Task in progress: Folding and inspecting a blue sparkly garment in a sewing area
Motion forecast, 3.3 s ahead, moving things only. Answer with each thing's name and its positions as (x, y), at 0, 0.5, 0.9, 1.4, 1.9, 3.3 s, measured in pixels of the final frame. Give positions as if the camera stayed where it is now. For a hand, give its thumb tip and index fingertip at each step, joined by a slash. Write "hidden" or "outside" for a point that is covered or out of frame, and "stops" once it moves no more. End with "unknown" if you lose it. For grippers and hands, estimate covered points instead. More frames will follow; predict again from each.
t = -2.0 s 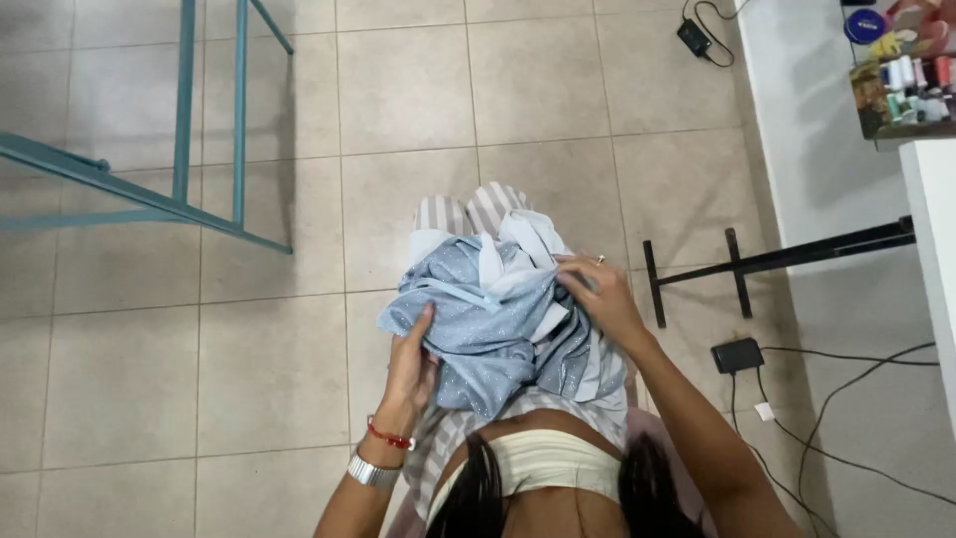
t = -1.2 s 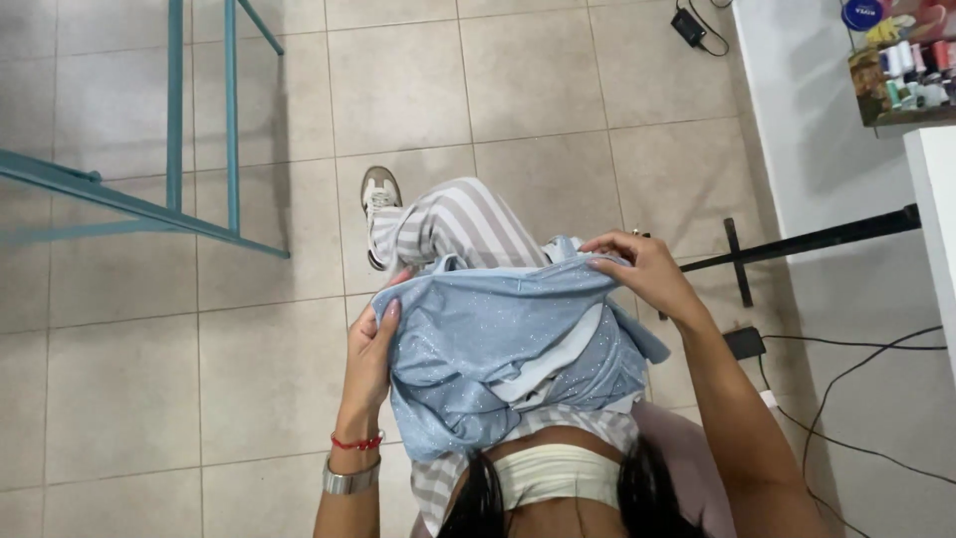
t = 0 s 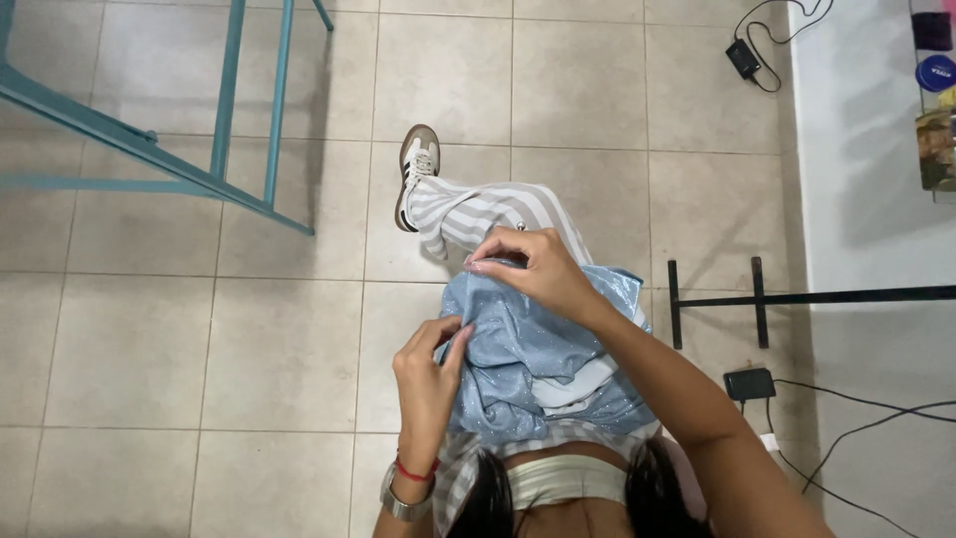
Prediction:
left hand: (469, 331)/(464, 323) (484, 333)/(488, 312) (500, 315)/(496, 310) (496, 305)/(501, 304) (498, 309)/(496, 308) (493, 315)/(491, 333)
right hand: (473, 266)/(471, 266) (498, 297)/(502, 288) (501, 303)/(505, 291) (508, 308)/(512, 296) (517, 311)/(516, 305) (527, 329)/(523, 327)

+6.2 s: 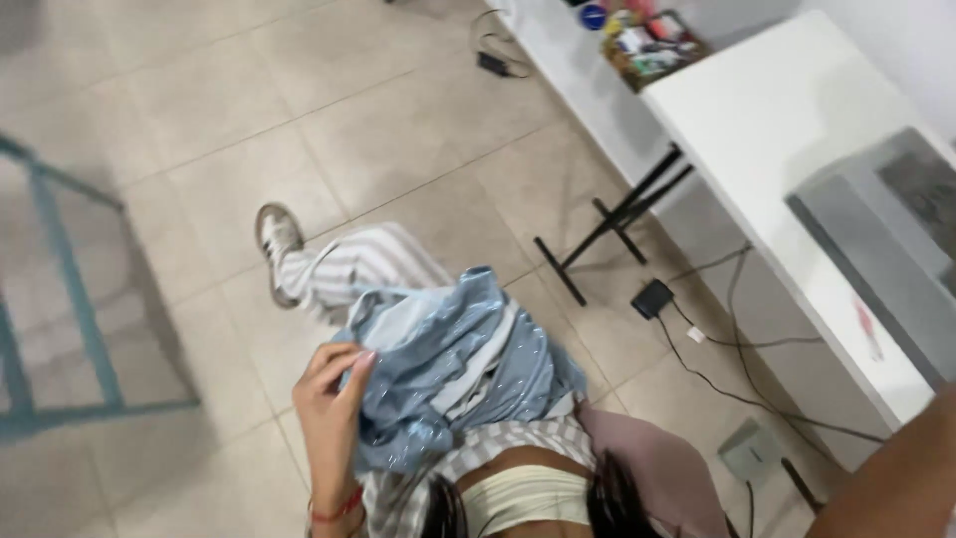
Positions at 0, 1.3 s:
blue sparkly garment: (451, 362) (301, 404)
left hand: (373, 356)/(378, 365) (228, 449)/(240, 438)
right hand: (652, 320)/(639, 305) (254, 171)/(280, 166)

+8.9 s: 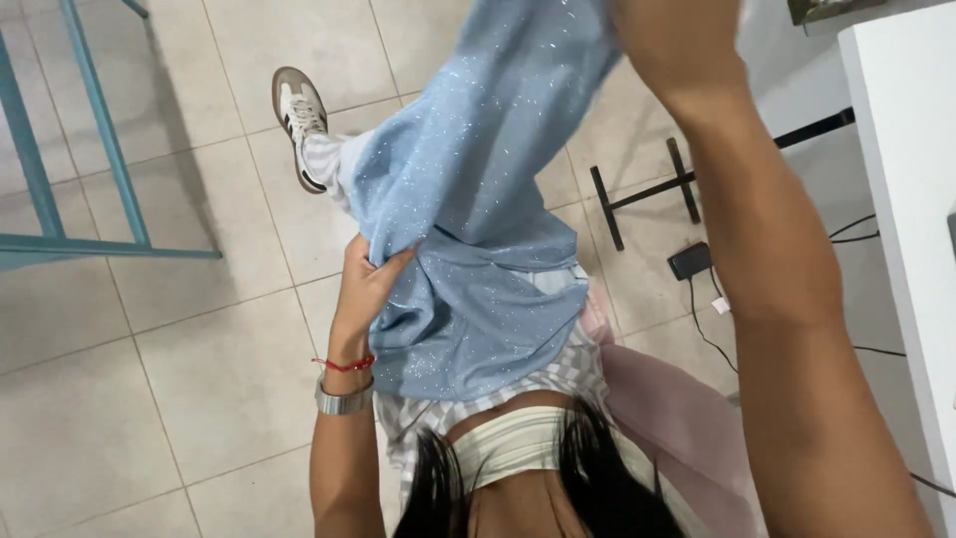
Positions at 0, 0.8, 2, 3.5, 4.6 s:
blue sparkly garment: (478, 217) (471, 246) (443, 257) (458, 269) (458, 270)
left hand: (410, 255)/(408, 226) (465, 227)/(455, 179) (443, 259)/(422, 232) (501, 364)/(490, 348) (513, 354)/(501, 335)
right hand: (432, 162)/(439, 173) (399, 412)/(381, 387) (507, 251)/(522, 209) (530, 319)/(529, 309) (507, 320)/(510, 321)

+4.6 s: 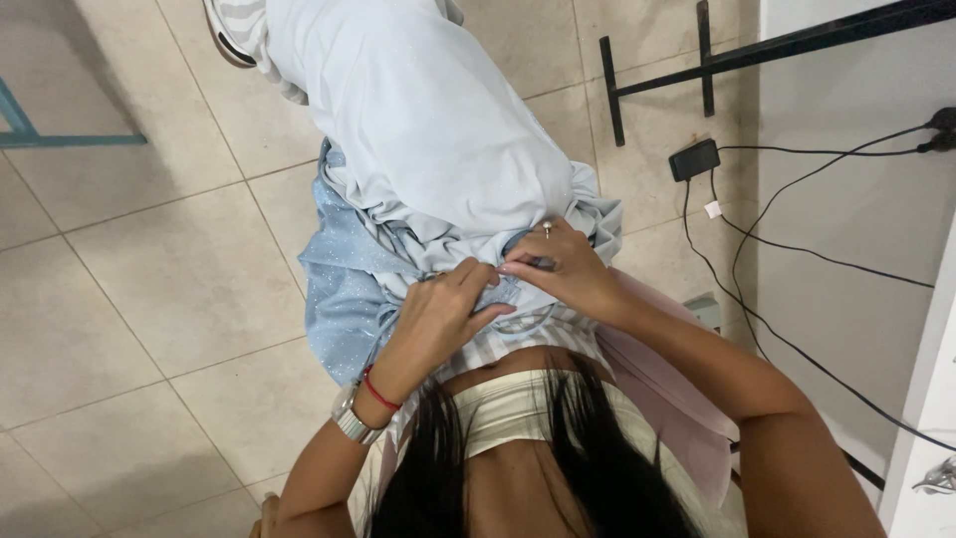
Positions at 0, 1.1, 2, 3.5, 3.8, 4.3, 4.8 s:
left hand: (508, 310)/(494, 287) (518, 281)/(499, 269) (525, 282)/(524, 279) (501, 280)/(508, 267) (500, 277)/(509, 268) (500, 281)/(507, 270) (508, 284)/(507, 269)
right hand: (502, 267)/(505, 267) (537, 289)/(525, 264) (535, 281)/(541, 288) (545, 256)/(529, 235) stops

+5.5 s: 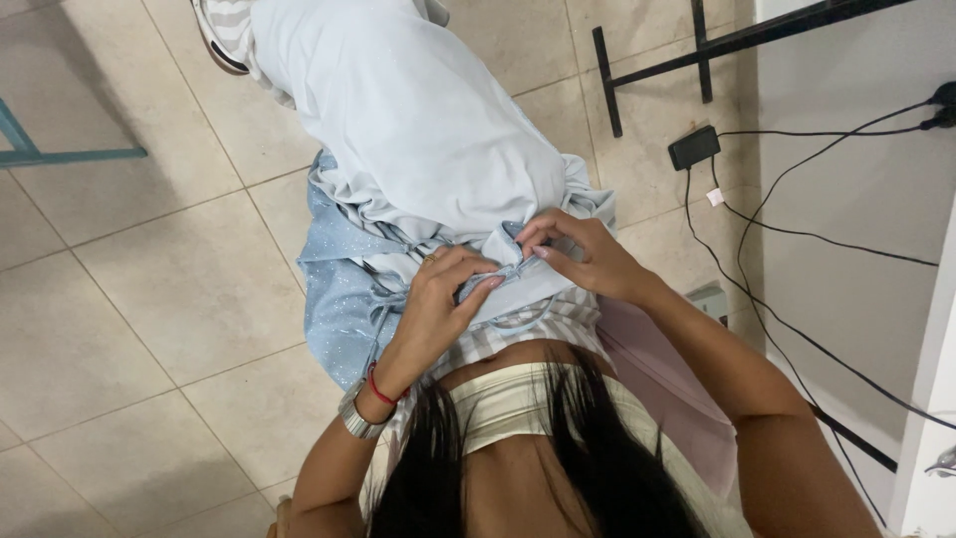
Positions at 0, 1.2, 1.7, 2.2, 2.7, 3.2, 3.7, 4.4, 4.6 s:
blue sparkly garment: (441, 194) (440, 197) (439, 198) (442, 199) (442, 197) (439, 185) (432, 189) (430, 173) (430, 174)
left hand: (499, 279)/(499, 272) (506, 288)/(504, 279) (525, 279)/(515, 272) (513, 272)/(512, 270) (502, 262)/(515, 248) (532, 229)/(537, 233) (530, 170)/(546, 166) (479, 227)/(488, 219) (479, 233)/(497, 219)
right hand: (536, 250)/(520, 236) (529, 266)/(536, 272) (527, 264)/(534, 273) (526, 267)/(536, 278) (528, 273)/(525, 276) (543, 264)/(553, 251) (532, 224)/(537, 209) (532, 205)/(532, 218) (522, 199)/(529, 214)

